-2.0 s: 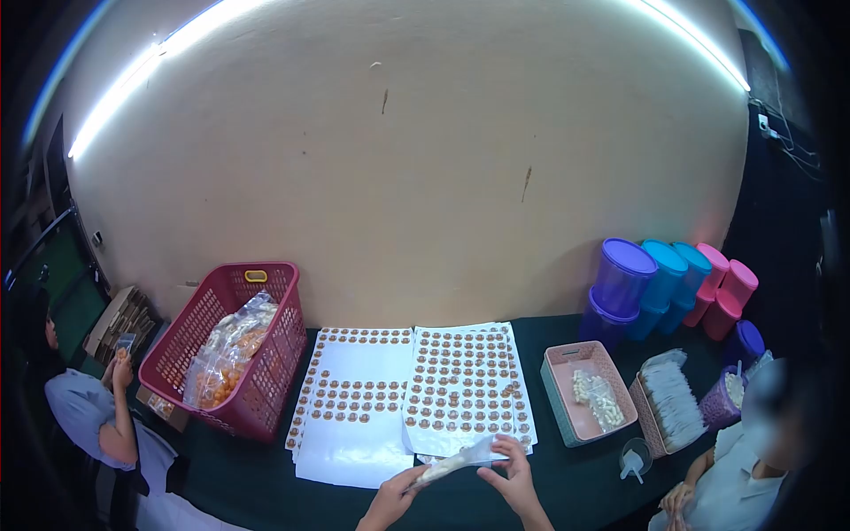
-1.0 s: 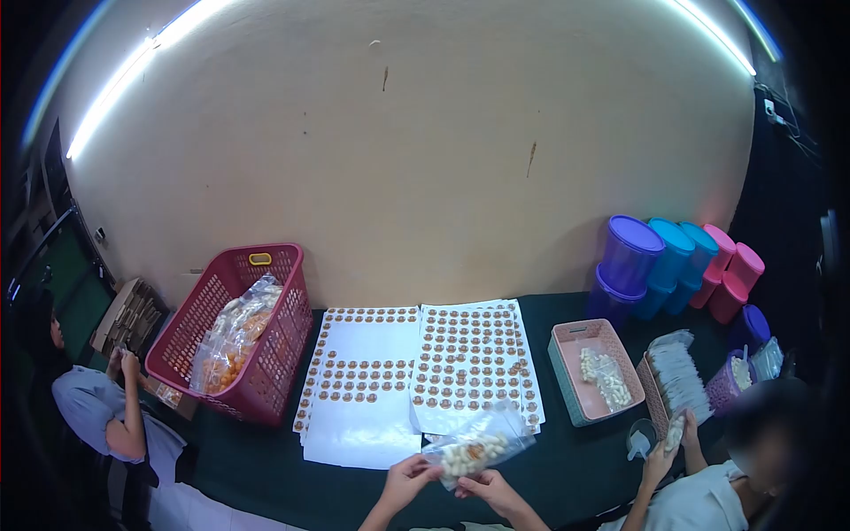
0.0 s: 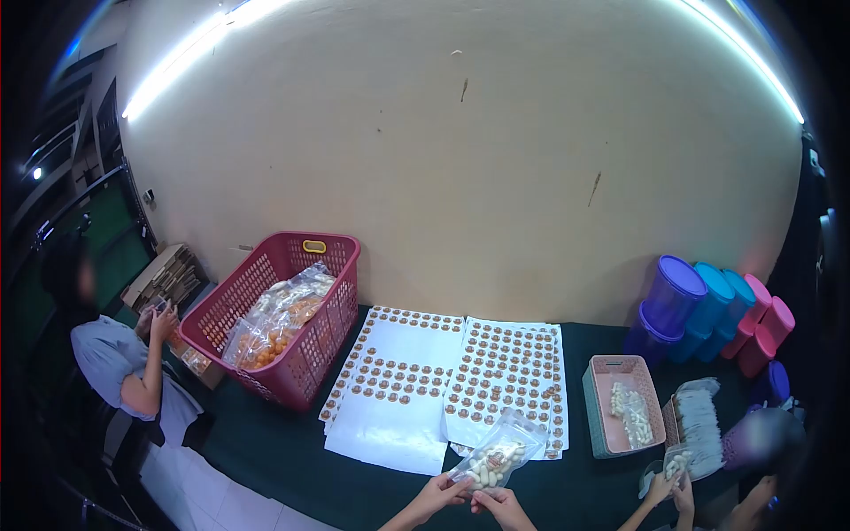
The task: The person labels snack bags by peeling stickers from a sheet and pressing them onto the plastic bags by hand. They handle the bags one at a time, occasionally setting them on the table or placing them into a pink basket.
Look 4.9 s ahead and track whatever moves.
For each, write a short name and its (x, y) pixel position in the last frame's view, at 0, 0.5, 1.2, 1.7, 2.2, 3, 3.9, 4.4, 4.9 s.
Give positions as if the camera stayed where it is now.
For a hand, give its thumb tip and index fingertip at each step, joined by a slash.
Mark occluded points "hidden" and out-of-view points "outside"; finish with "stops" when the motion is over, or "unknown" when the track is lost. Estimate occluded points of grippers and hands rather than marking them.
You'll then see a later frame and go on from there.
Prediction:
clear bag of white snacks: (497, 457) (391, 355) hidden hidden hidden hidden hidden hidden hidden
clear bag of white snacks: hidden hidden (629, 410) (631, 413) (622, 410) (459, 476) (438, 446) (435, 450) (432, 453)
left hand: (466, 479)/(471, 480) (364, 369)/(370, 369) (435, 498)/(420, 472) (433, 494)/(420, 474) (432, 493)/(420, 473) (437, 453)/(470, 461) (435, 458)/(436, 455) (432, 462)/(433, 461) (430, 464)/(431, 462)
right hand: (477, 494)/(470, 497) (496, 495)/(493, 496) (540, 480)/(534, 492) (609, 427)/(614, 424) (613, 430)/(625, 427) (456, 492)/(450, 483) (521, 437)/(530, 431) (543, 433)/(545, 428) (537, 433)/(537, 434)

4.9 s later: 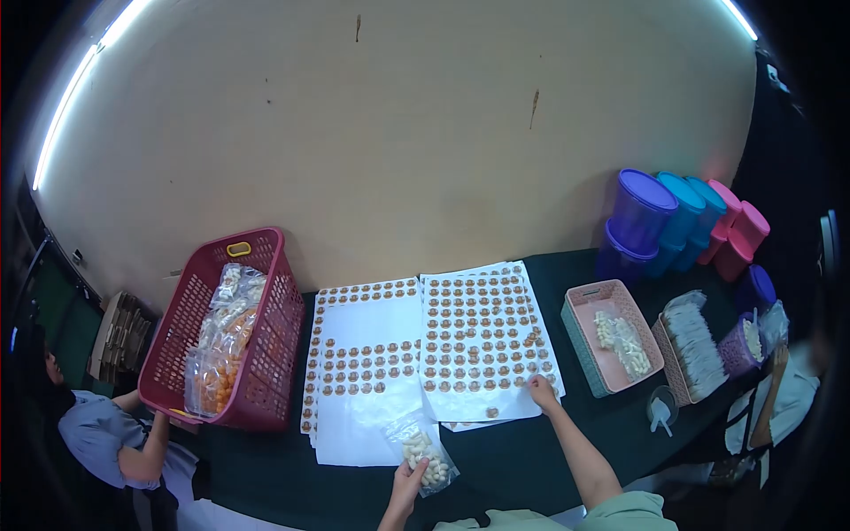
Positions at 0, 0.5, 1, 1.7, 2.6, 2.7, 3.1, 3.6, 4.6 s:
clear bag of white snacks: (422, 454) (450, 444) (451, 463) (452, 464) (452, 466) (451, 467) (450, 468) (447, 468) (455, 468)
round orange sticker: (526, 382) (493, 448) (463, 464) (459, 465) (460, 466) (459, 467) (456, 465) (454, 469) (463, 470)
left hand: (426, 460)/(426, 455) (450, 449)/(450, 434) (445, 463)/(449, 448) (442, 463)/(450, 450) (438, 462)/(450, 460) (441, 463)/(452, 459) (455, 470)/(452, 451) (451, 472)/(448, 451) (454, 474)/(455, 454)
right hand: (528, 386)/(528, 387) (500, 446)/(502, 438) (469, 465)/(477, 448) (467, 465)/(476, 447) (469, 468)/(479, 454) (469, 468)/(479, 454) (465, 468)/(478, 452) (464, 470)/(493, 434) (476, 460)/(477, 446)

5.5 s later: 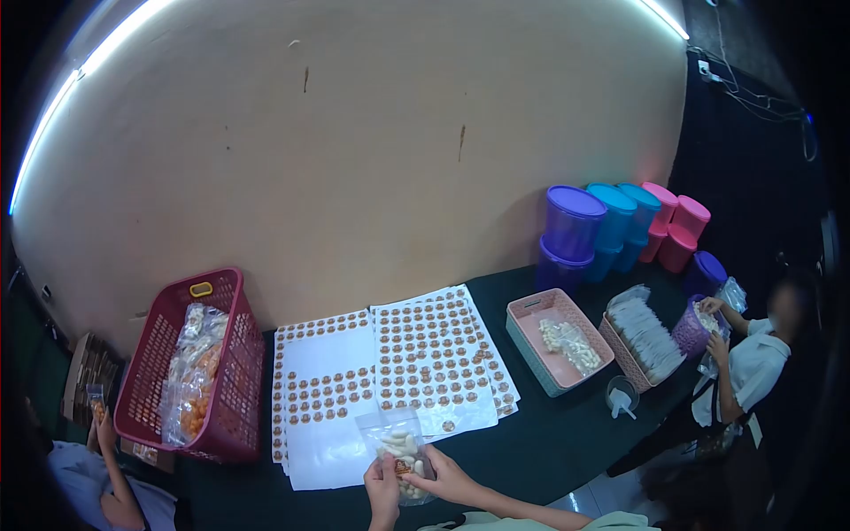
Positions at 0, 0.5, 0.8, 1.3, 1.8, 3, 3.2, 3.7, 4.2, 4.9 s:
clear bag of white snacks: (398, 457) (422, 449) (423, 454) (417, 475) (396, 467) (348, 473) (345, 474) (349, 489) (306, 490) (356, 472)
round orange sticker: (401, 467) (432, 461) (432, 466) (421, 487) (398, 479) (352, 479) (339, 484) hidden hidden hidden
left hand: (387, 456)/(399, 457) (426, 469)/(421, 451) (433, 478)/(427, 461) (416, 498)/(415, 483) (386, 480)/(387, 476) (310, 456)/(322, 459) (318, 458)/(326, 461) (343, 475)/(340, 478) (283, 470)/(283, 476) (353, 474)/(346, 466)
right hand: (407, 476)/(415, 454) (443, 458)/(436, 455) (443, 468)/(439, 461) (422, 476)/(422, 473) (397, 470)/(402, 468) (360, 486)/(370, 472) (375, 468)/(383, 446) (359, 481)/(367, 477) (339, 498)/(346, 493) (359, 480)/(357, 469)

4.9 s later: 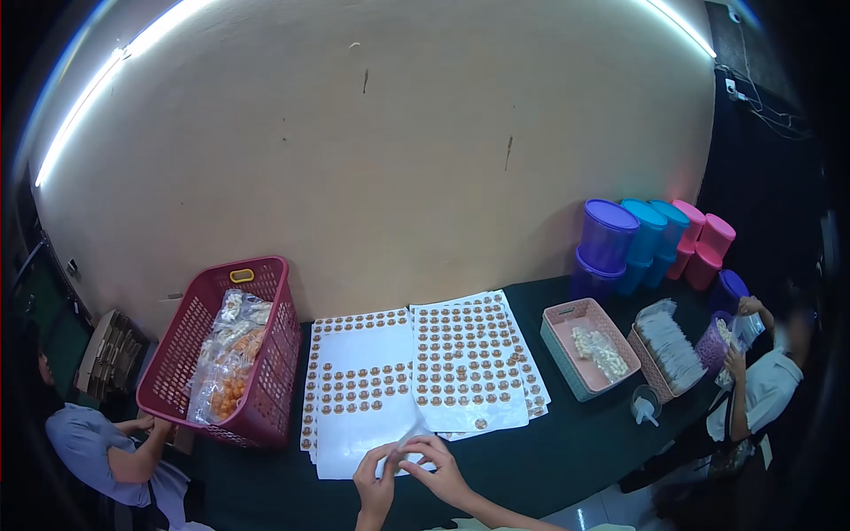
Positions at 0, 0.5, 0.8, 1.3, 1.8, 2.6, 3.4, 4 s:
clear bag of white snacks: (401, 455) (385, 468) (356, 465) (363, 473) (388, 468) (432, 437) (452, 426) (226, 353)
round orange sticker: hidden hidden hidden (372, 469) (400, 466) (437, 448) (450, 433) hidden
left hand: (397, 457)/(392, 449) (373, 455)/(376, 459) (331, 438)/(338, 448) (324, 426)/(332, 439) (356, 418)/(379, 418) (433, 461)/(430, 446) (432, 464)/(432, 461) (343, 417)/(333, 406)
right hand: (405, 462)/(403, 452) (391, 476)/(402, 472) (378, 481)/(390, 478) (440, 470)/(430, 478) (433, 482)/(424, 486) (454, 479)/(448, 481) (456, 461)/(451, 462) (463, 462)/(464, 468)

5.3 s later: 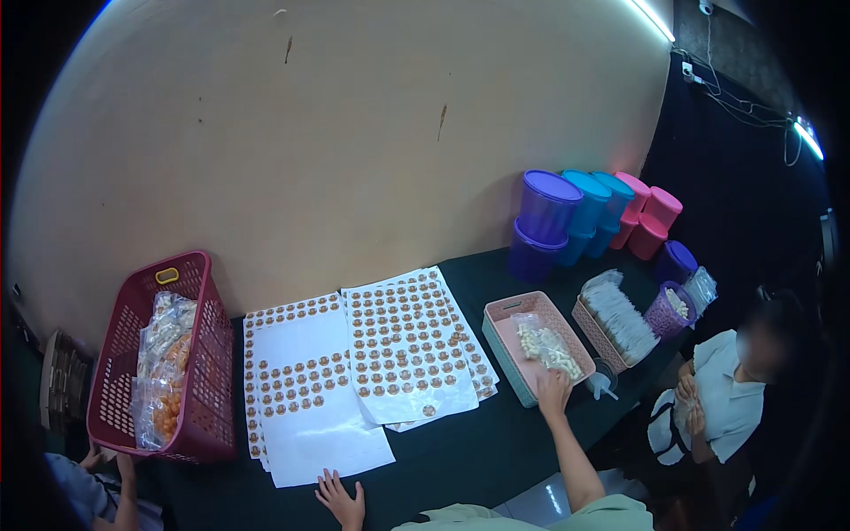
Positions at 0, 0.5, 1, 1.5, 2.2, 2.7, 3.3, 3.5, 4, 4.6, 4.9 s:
clear bag of white snacks: (558, 358) (559, 346) (376, 462) (300, 473) (309, 471) (308, 474) (313, 477) (313, 475) (313, 475) (370, 430) (398, 425)
round orange sticker: hidden hidden hidden hidden hidden hidden hidden (458, 377) (440, 384) (403, 410) (430, 413)
left hand: (360, 488)/(336, 475) (357, 487)/(333, 475) (380, 464)/(384, 461) (300, 472)/(307, 466) (321, 468)/(327, 464) (322, 469)/(328, 466) (328, 469)/(333, 467) (328, 469)/(334, 469) (330, 470)/(333, 468) (338, 454)/(321, 443) (357, 481)/(329, 466)
right hand: (538, 380)/(550, 371) (551, 374)/(559, 360) (394, 478)/(398, 441) (449, 382)/(454, 379) (450, 383)/(455, 381) (452, 382)/(458, 379) (451, 382)/(457, 379) (453, 382)/(458, 380) (442, 383)/(443, 382) (396, 436)/(407, 414) (422, 431)/(435, 415)

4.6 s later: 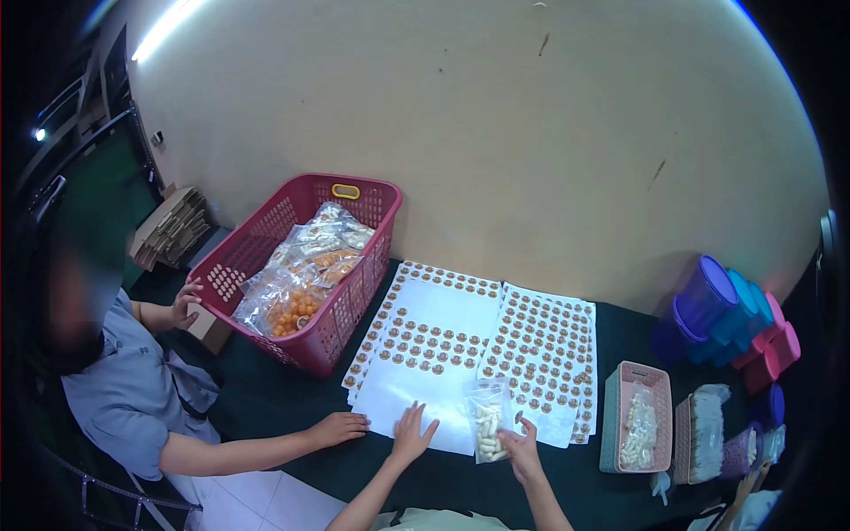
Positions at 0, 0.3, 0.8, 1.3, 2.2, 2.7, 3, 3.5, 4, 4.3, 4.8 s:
clear bag of white snacks: (490, 421) (513, 429) (511, 428) (548, 447) (502, 452) (489, 459) (475, 453) (389, 445) (414, 444) (471, 455) (521, 464)
round orange sticker: (519, 417) (537, 432) (541, 434) (570, 456) hidden hidden hidden (423, 437) (429, 466) (472, 470) (519, 474)
mostly full sticker sheet: (534, 365) (534, 365) (534, 365) (533, 364) (367, 439) (346, 467) (336, 458) (295, 437) stops
left hand: (436, 426)/(424, 408) (429, 455)/(412, 430) (422, 444)/(414, 419) (485, 409)/(474, 405) (282, 486)/(284, 478) (254, 506)/(258, 500) (236, 485)/(238, 481) (351, 468)/(353, 453) (407, 460)/(413, 449) (455, 464)/(465, 458) (511, 476)/(513, 464)
right hand: (501, 437)/(518, 422) (523, 444)/(538, 435) (522, 443)/(536, 434) (555, 461)/(566, 456) (515, 466)/(521, 456) (503, 468)/(509, 459) (488, 463)/(496, 453) (408, 464)/(427, 443) (434, 467)/(440, 460) (480, 472)/(486, 465) (525, 475)/(536, 471)

